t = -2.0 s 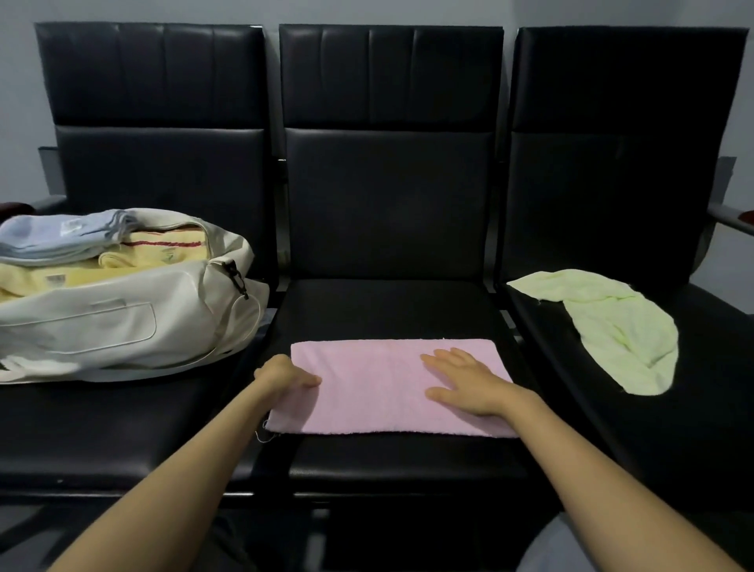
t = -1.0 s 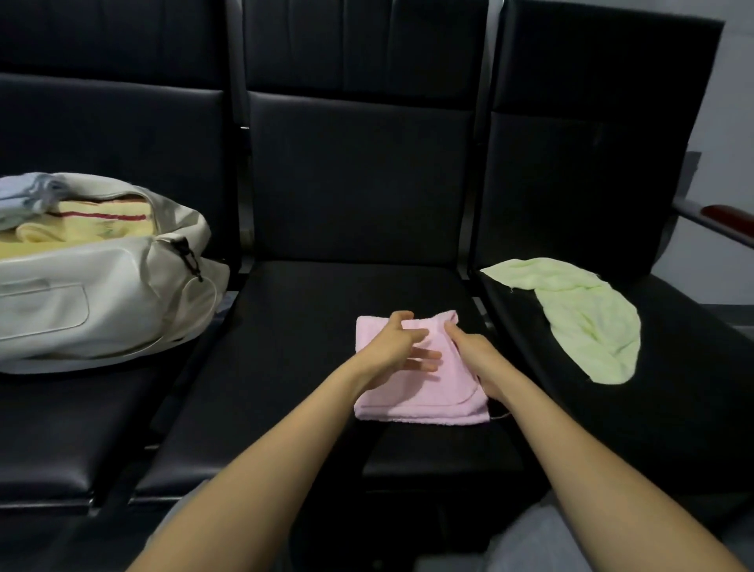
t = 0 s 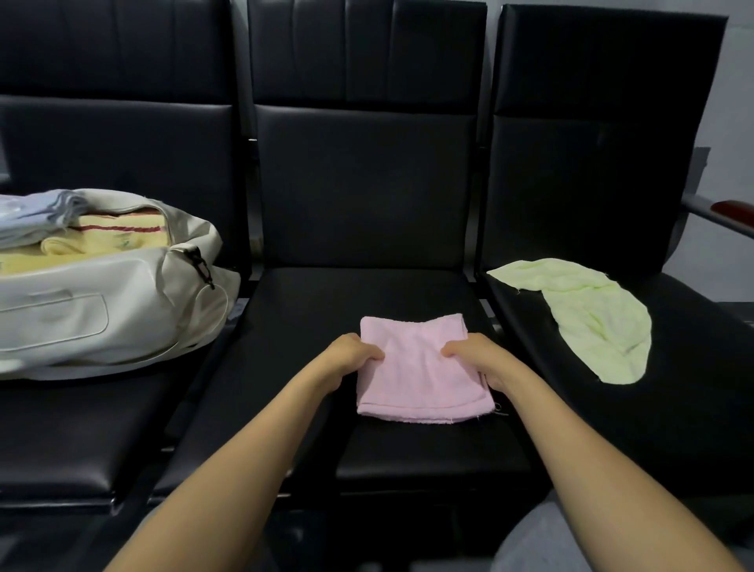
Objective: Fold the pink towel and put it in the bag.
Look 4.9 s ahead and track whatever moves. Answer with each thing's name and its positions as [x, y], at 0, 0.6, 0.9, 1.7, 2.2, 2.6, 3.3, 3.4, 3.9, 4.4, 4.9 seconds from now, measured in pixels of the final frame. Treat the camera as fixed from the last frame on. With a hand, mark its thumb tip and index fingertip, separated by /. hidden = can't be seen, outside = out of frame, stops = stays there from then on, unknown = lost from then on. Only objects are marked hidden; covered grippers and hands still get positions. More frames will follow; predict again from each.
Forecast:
pink towel: [418, 369] [387, 347] [370, 324] [347, 328] [160, 216] outside outside outside outside outside outside
left hand: [381, 352]/[372, 355] [347, 352]/[339, 304] [325, 339]/[323, 304] [306, 321]/[304, 311] [113, 233]/[107, 221] outside outside outside outside [13, 256]/[29, 243] [381, 303]/[385, 296]
right hand: [442, 351]/[451, 350] [415, 354]/[411, 310] [409, 323]/[411, 297] [380, 332]/[385, 311] [214, 220]/[228, 206] [42, 219]/[87, 195] [33, 233]/[46, 196] [10, 237]/outside [48, 244]/[28, 250] [130, 242]/[106, 240] [471, 310]/[461, 304]

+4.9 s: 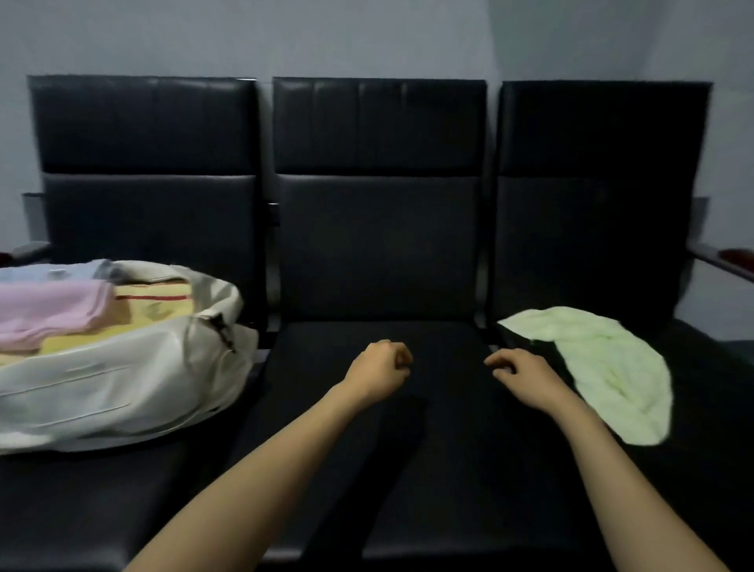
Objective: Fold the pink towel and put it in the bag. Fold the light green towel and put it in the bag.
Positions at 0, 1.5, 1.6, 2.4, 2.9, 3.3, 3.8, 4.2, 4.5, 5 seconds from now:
light green towel: [610, 366] [577, 377] [540, 371] [389, 418] [376, 417] [373, 413] [375, 395] [362, 394] [355, 392] [371, 416]
left hand: [405, 367]/[409, 359] [513, 401]/[537, 396] [475, 381]/[501, 372] [366, 448]/[360, 408] [342, 339]/[356, 349] [295, 345]/[306, 357] [329, 335]/[335, 326] [346, 388]/[343, 378] [337, 455]/[336, 437] [356, 467]/[351, 448]
right hand: [495, 373]/[483, 366] [572, 391]/[572, 390] [537, 366]/[538, 366] [432, 389]/[427, 390] [410, 427]/[420, 408] [463, 375]/[467, 382] [457, 333]/[455, 315] [423, 389]/[419, 379] [383, 457]/[371, 435] [420, 470]/[419, 461]

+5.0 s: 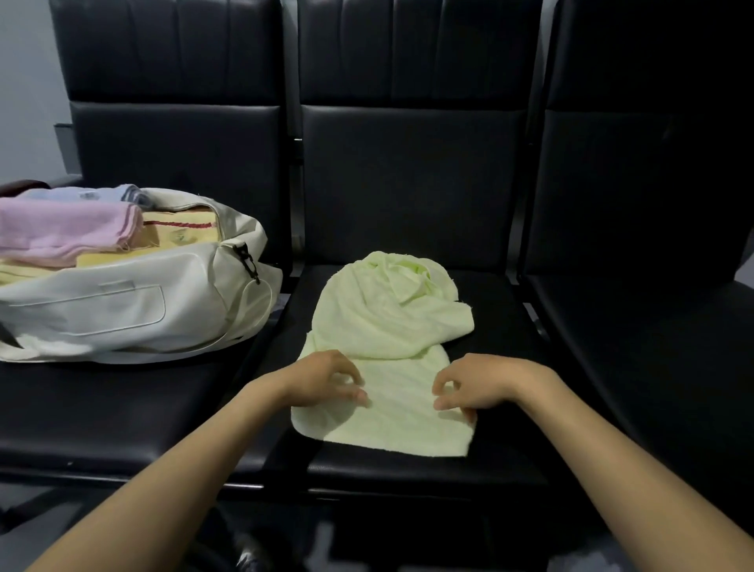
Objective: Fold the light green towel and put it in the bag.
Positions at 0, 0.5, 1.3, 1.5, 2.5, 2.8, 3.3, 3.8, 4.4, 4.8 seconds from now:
light green towel: [386, 350] [395, 365] [403, 361] [403, 360] [404, 362] [406, 361] [408, 367] [414, 360] [430, 242] [424, 297]
left hand: [370, 396]/[365, 380] [341, 369]/[313, 360] [321, 352]/[297, 360] [325, 362]/[313, 362] [329, 320]/[331, 298] [322, 328]/[319, 309] [300, 342]/[308, 333] [294, 279]/[299, 261] [235, 20]/[239, 18] [250, 94]/[263, 87]
right hand: [434, 403]/[433, 396] [450, 367]/[461, 363] [484, 357]/[501, 354] [488, 362]/[498, 362] [503, 321]/[495, 315] [508, 330]/[505, 309] [531, 366]/[510, 357] [561, 298]/[541, 275] [691, 10]/outside [636, 127]/[611, 97]

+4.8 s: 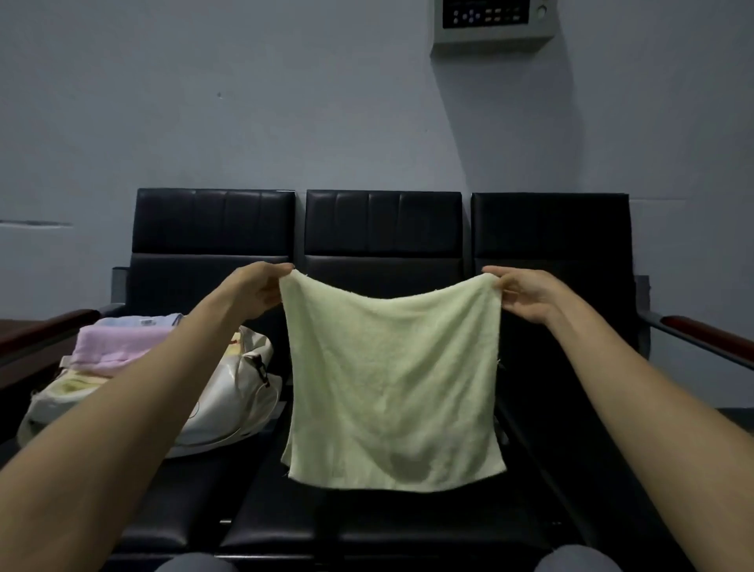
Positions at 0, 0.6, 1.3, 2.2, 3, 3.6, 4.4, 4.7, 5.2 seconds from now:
light green towel: [391, 387] [379, 410] [378, 408] [380, 386] [385, 362] [385, 425] [387, 457] stops
left hand: [293, 274]/[298, 268] [272, 354]/[289, 353] [292, 323]/[295, 310] [285, 287]/[283, 268] [278, 260]/[278, 257] [305, 363]/[300, 365] [310, 453]/[306, 454] [319, 462]/[301, 467] [301, 444]/[299, 445]
right hand: [491, 288]/[480, 272] [485, 342]/[467, 323] [476, 346]/[464, 327] [479, 297]/[478, 279] [509, 244]/[501, 244] [462, 351]/[458, 350] [471, 432]/[468, 436] [472, 466]/[477, 471] [479, 457]/[480, 457]

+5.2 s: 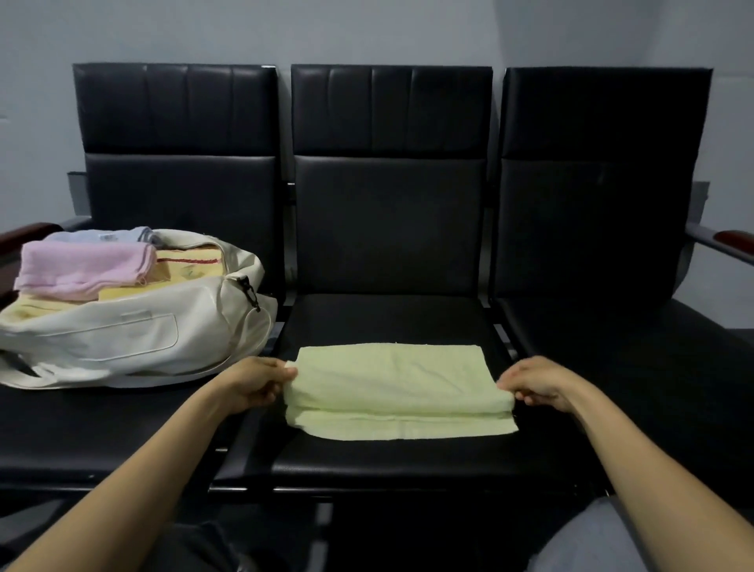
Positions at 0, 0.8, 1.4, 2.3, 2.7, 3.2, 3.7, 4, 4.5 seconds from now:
light green towel: [398, 390] [400, 303] [398, 270] [401, 356] [397, 350] [401, 372] [396, 372] [393, 372] [414, 382]
left hand: [297, 374]/[294, 376] [224, 96]/[223, 102] [278, 158]/[272, 159] [284, 208]/[267, 202] [299, 301]/[297, 295] [308, 402]/[290, 401] [321, 371]/[309, 370] [334, 357]/[327, 356] [415, 341]/[402, 319]
right hand: [498, 388]/[498, 388] [605, 83]/[611, 76] [533, 163]/[536, 155] [519, 196]/[529, 190] [496, 281]/[496, 277] [510, 385]/[505, 386] [451, 377]/[449, 357] [446, 377]/[441, 358] [440, 361]/[432, 364]

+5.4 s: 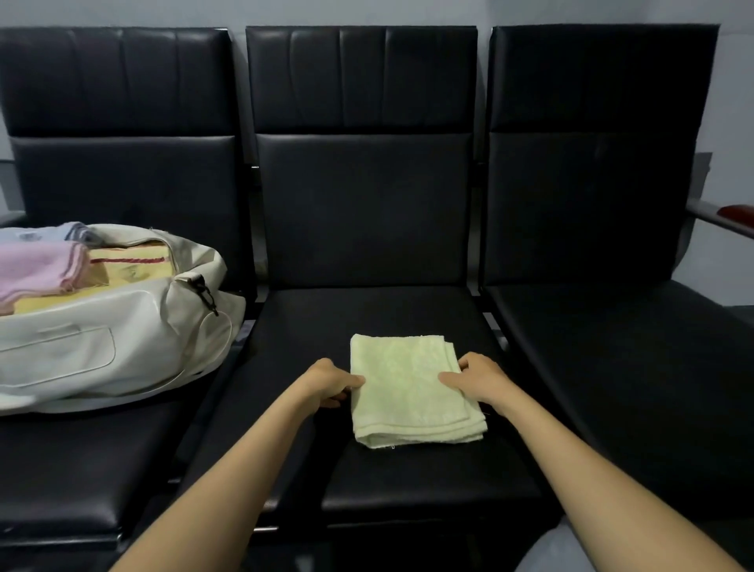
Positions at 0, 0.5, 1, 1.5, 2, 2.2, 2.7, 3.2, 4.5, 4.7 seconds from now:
light green towel: [411, 389] [407, 383] [393, 329] [379, 402] [379, 401] [382, 401] [384, 397] [377, 400] [127, 259] [14, 238]
left hand: [362, 380]/[346, 380] [369, 373]/[368, 366] [360, 339]/[342, 316] [349, 392]/[326, 400] [344, 381]/[315, 386] [352, 391]/[321, 395] [360, 383]/[356, 388] [344, 434]/[347, 388] [82, 272]/[65, 241] outside
right hand: [440, 376]/[456, 378] [425, 361]/[429, 356] [427, 340]/[419, 306] [414, 400]/[415, 380] [415, 383]/[427, 380] [408, 383]/[430, 372] [405, 398]/[404, 382] [412, 440]/[396, 391] [169, 263]/[176, 228] [68, 240]/[84, 208]

